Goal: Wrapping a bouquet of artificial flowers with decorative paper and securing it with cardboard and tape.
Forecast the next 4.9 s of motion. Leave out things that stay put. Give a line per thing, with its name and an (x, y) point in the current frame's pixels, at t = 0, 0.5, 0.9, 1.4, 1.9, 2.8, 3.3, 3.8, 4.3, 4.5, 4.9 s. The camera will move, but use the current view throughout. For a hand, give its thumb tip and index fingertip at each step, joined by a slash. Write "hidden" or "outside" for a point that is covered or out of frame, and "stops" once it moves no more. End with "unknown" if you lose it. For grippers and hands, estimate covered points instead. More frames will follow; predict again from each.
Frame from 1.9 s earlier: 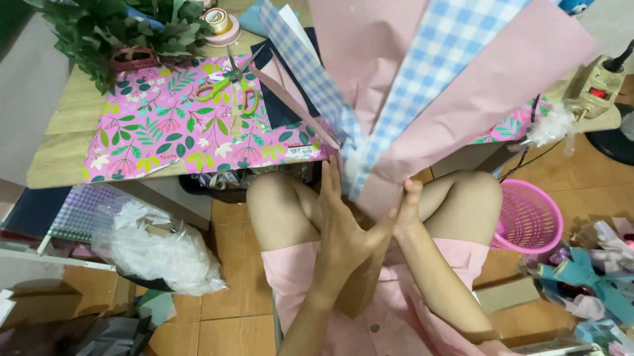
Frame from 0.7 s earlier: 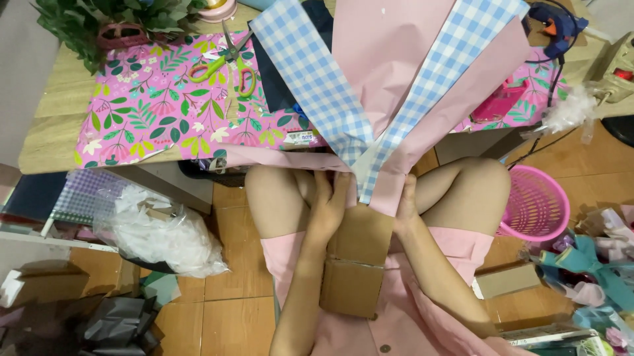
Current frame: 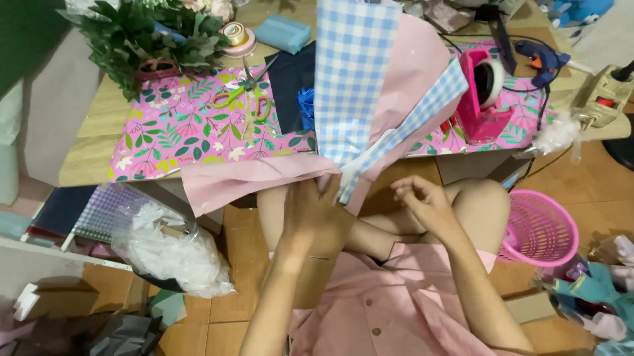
artificial flower bouquet with paper wrap and cardboard base: (355, 158) (386, 143) (388, 174) (390, 181) (396, 189) (394, 200) (396, 197) (396, 198) (398, 200) (399, 197) (403, 196)
folded pink wrapping paper sheet: (256, 178) (273, 163) (334, 120) (371, 139) (372, 142) (367, 157) (368, 157) (365, 158) (375, 154) (379, 153) (383, 152)
left hand: (348, 170)/(328, 179) (372, 195)/(350, 176) (368, 204)/(339, 195) (366, 207)/(340, 195) (368, 219)/(342, 200) (363, 237)/(342, 216) (363, 233)/(341, 214) (363, 233)/(341, 215) (367, 232)/(349, 211) (371, 230)/(350, 208) (376, 230)/(352, 207)
right hand: (401, 190)/(393, 183) (308, 172)/(312, 171) (346, 124)/(366, 128) (381, 154)/(395, 162) (397, 105)/(407, 109) (426, 110)/(425, 106) (437, 115)/(445, 117) (444, 114)/(451, 116) (451, 111)/(444, 102) (459, 86)/(448, 67) (395, 67)/(424, 82)

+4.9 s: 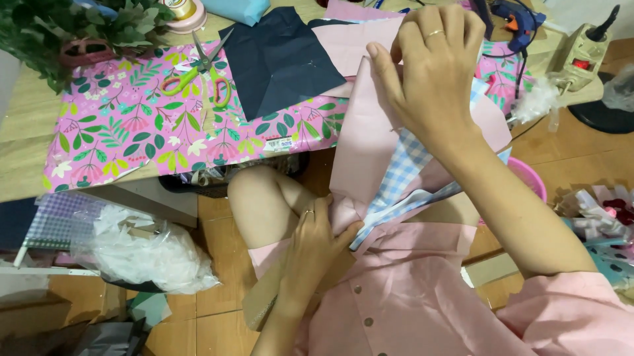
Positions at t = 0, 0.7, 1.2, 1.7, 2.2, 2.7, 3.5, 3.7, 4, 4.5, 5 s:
artificial flower bouquet with paper wrap and cardboard base: (388, 190) (387, 194) (394, 195) (363, 170) (343, 119) (330, 118) (315, 119) stops
folded pink wrapping paper sheet: (363, 140) (373, 139) (364, 146) (305, 112) (255, 90) (242, 97) (235, 89) (240, 82) (277, 93) stops
left hand: (360, 224)/(332, 201) (360, 232)/(315, 198) (358, 230)/(335, 209) (342, 202)/(316, 185) (335, 156)/(300, 153) (334, 163)/(292, 150) (317, 154)/(284, 136) (322, 156)/(281, 139) (349, 179)/(323, 146) (383, 223)/(414, 197) (403, 250)/(414, 234)
right hand: (371, 39)/(407, 57) (395, 29)/(416, 58) (374, 36)/(399, 56) (416, 91)/(454, 46) (327, 156)/(364, 117) (312, 145)/(346, 125) (300, 139)/(353, 96) (303, 144)/(358, 92) (308, 139)/(357, 98) stops

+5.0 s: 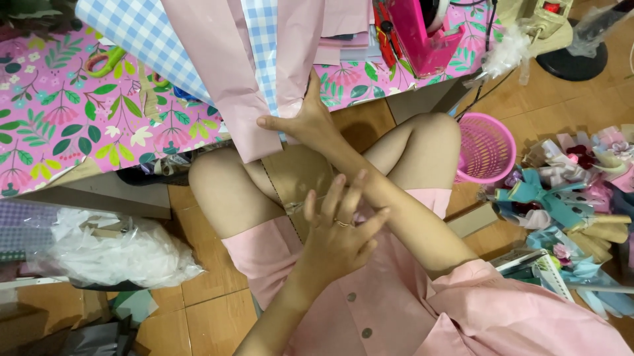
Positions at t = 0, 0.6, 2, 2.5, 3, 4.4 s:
artificial flower bouquet with paper wrap and cardboard base: (272, 97) (271, 98) (285, 111) (285, 111) (279, 110) (279, 112)
folded pink wrapping paper sheet: (218, 67) (218, 69) (195, 103) (185, 160) (170, 126) (209, 59)
left hand: (373, 230)/(383, 212) (330, 204)/(329, 169) (268, 148)/(261, 153) (270, 127)/(247, 135) (267, 132)/(244, 131) (265, 135)/(240, 126)
right hand: (260, 121)/(311, 67) (255, 124)/(307, 68) (275, 140)/(324, 102) (311, 140)/(311, 128) (304, 152)/(317, 137) (243, 72)/(252, 75)

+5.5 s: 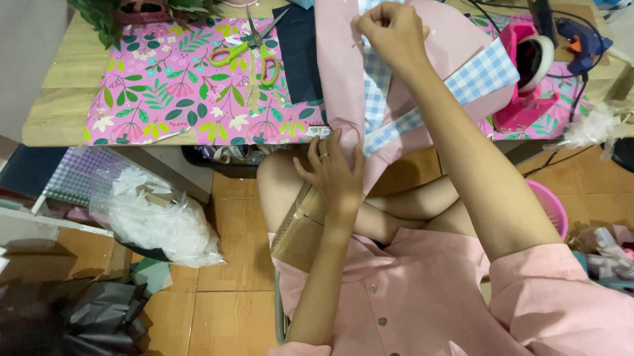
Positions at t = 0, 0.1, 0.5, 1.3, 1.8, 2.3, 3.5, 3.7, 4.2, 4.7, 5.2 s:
strip of clear tape: hidden hidden hidden hidden (543, 96) (537, 106) (538, 124) (541, 126) (393, 148) (356, 152) (346, 144)
left hand: (356, 146)/(339, 133) (357, 147)/(338, 132) (360, 149)/(348, 136) (356, 146)/(350, 134) (358, 148)/(351, 133) (357, 148)/(348, 134) (357, 151)/(347, 137) (357, 149)/(345, 136) (355, 151)/(345, 137) (352, 160)/(344, 140) (352, 165)/(344, 137)
right hand: (361, 24)/(373, 40) (369, 14)/(390, 17) (384, 23)/(380, 39) (558, 84)/(553, 95) (554, 90)/(559, 92) (552, 115)/(561, 112) (540, 125)/(542, 133) (550, 121)/(546, 125) (397, 151)/(396, 146) (358, 153)/(358, 154) (350, 142)/(365, 159)

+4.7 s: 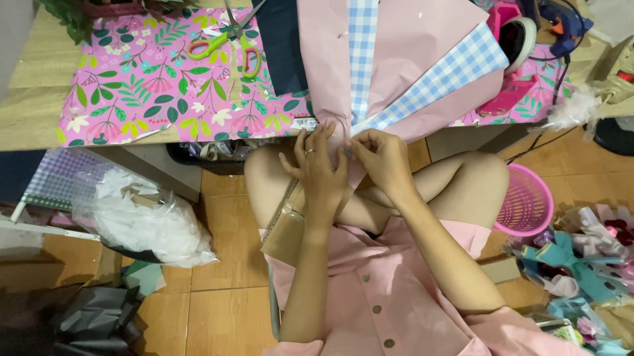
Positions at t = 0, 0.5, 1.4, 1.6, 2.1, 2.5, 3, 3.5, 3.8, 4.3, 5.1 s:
artificial flower bouquet with paper wrap and cardboard base: (359, 121) (360, 122) (362, 127) (363, 126) (360, 122) (361, 126) (397, 136) (421, 150) (423, 149) (400, 148) (344, 53)
folded pink wrapping paper sheet: (327, 59) (324, 69) (327, 71) (327, 68) (321, 60) (321, 59) (472, 95) (474, 120) (477, 116) (464, 105) (481, 15)
strip of clear tape: (347, 141) (335, 134) (351, 149) hidden hidden hidden hidden hidden hidden hidden hidden
left hand: (343, 151)/(333, 131) (343, 155)/(334, 127) (344, 152)/(335, 123) (343, 152)/(335, 124) (327, 137)/(325, 127) (334, 152)/(323, 127) (365, 169)/(361, 140) (386, 189)/(386, 160) (385, 189)/(382, 159) (381, 185)/(374, 157) (343, 101)/(322, 76)
right hand: (349, 142)/(348, 144) (340, 132)/(356, 149) (359, 146)/(374, 153) (370, 155)/(384, 166) (363, 149)/(360, 160) (365, 151)/(356, 160) outside/(622, 49) outside/(602, 45) outside/(598, 37) (566, 46)/(568, 43) (596, 49)/(588, 48)

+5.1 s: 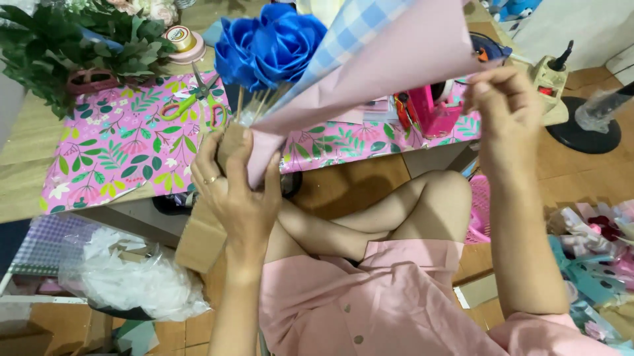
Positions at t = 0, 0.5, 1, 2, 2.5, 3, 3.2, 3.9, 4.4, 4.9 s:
artificial flower bouquet with paper wrap and cardboard base: (267, 114) (279, 104) (280, 103) (272, 107) (272, 107) (273, 108) (273, 106) (276, 109) (273, 103) (283, 117)
folded pink wrapping paper sheet: (376, 71) (346, 125) (335, 126) (329, 135) (329, 135) (331, 135) (339, 149) (336, 131) (336, 131) (359, 111)
left hand: (275, 151)/(251, 134) (272, 128)/(277, 123) (279, 126)/(272, 131) (272, 127)/(267, 134) (270, 125)/(269, 134) (276, 128)/(268, 114) (275, 129)/(269, 116) (276, 131)/(268, 116) (269, 117)/(239, 89) (273, 149)/(252, 140)
right hand: (475, 85)/(470, 85) (379, 136)/(390, 121) (378, 145)/(378, 144) (379, 151)/(378, 156) (381, 149)/(381, 154) (382, 148)/(382, 152) (384, 146)/(383, 150) (309, 160)/(299, 154) (287, 139)/(283, 136) (305, 137)/(318, 123)

